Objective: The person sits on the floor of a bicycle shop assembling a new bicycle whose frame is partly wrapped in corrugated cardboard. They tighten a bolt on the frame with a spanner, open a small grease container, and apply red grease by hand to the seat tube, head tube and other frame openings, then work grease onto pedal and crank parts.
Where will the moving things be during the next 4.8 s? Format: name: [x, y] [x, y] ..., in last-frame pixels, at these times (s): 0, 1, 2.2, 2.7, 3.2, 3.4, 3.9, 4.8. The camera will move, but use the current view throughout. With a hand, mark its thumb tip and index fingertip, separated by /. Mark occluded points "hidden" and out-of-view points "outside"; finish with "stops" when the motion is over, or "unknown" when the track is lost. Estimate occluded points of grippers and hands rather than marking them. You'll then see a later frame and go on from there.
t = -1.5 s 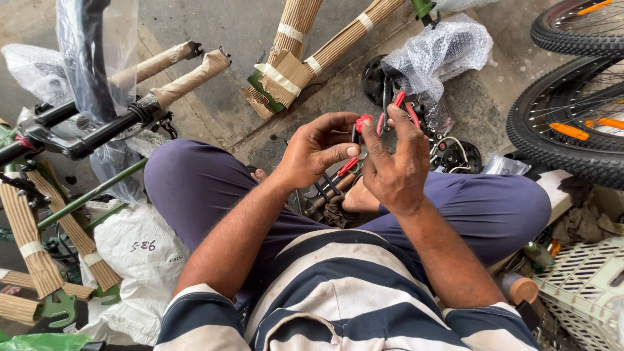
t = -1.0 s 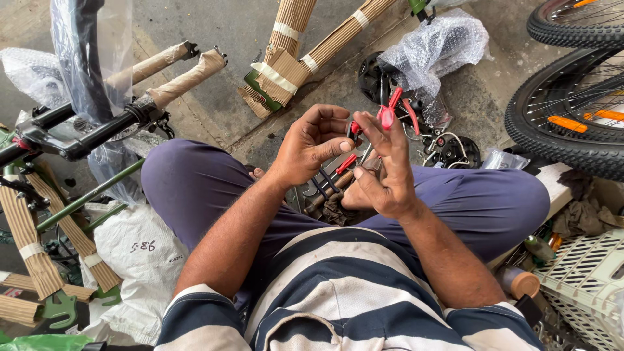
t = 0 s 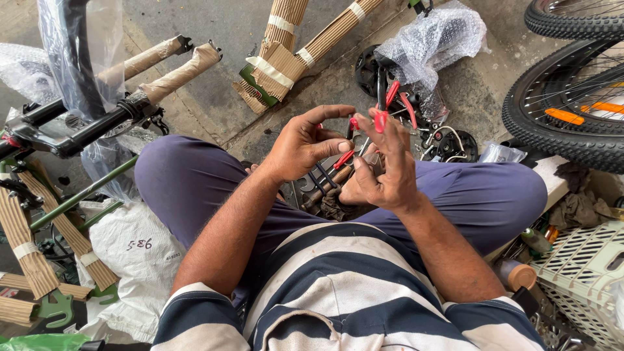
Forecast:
right hand: [358, 158]/[382, 117] [352, 161]/[376, 118] [343, 172]/[380, 115] [336, 171]/[366, 125] [338, 173]/[363, 126] [358, 166]/[369, 117] [352, 177]/[369, 119] [345, 171]/[373, 120]

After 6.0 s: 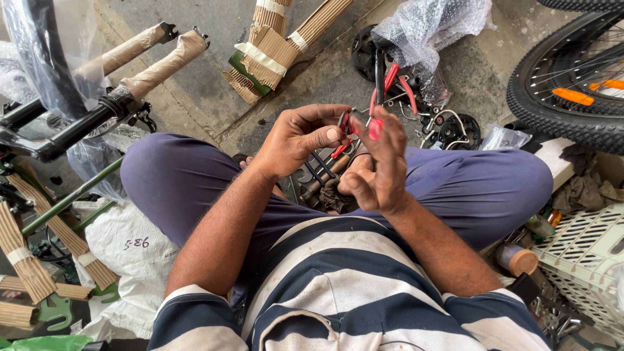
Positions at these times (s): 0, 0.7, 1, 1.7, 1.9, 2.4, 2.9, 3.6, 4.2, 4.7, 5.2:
black bearing cup with red grease inside: [345, 121] hidden hidden [396, 129] [396, 129] [396, 129] [396, 129] hidden hidden hidden hidden
black bearing cup ring: hidden hidden hidden hidden hidden hidden hidden [376, 124] [362, 124] [364, 126] [368, 130]
left hand: [337, 134]/[347, 110] [333, 130]/[332, 95] [308, 132]/[296, 106] [282, 140]/[276, 126] [283, 140]/[278, 128] [283, 141]/[278, 128] [296, 134]/[292, 119] [375, 143]/[377, 106] [359, 143]/[364, 109] [362, 142]/[366, 112] [363, 145]/[370, 116]
right hand: [350, 173]/[377, 116] [379, 145]/[405, 103] [495, 97]/[544, 80] [393, 139]/[411, 119] [421, 143]/[439, 121] [415, 141]/[427, 123] [421, 137]/[453, 117] [382, 143]/[437, 77] [353, 187]/[401, 118] [338, 200]/[379, 129] [420, 205]/[406, 115]

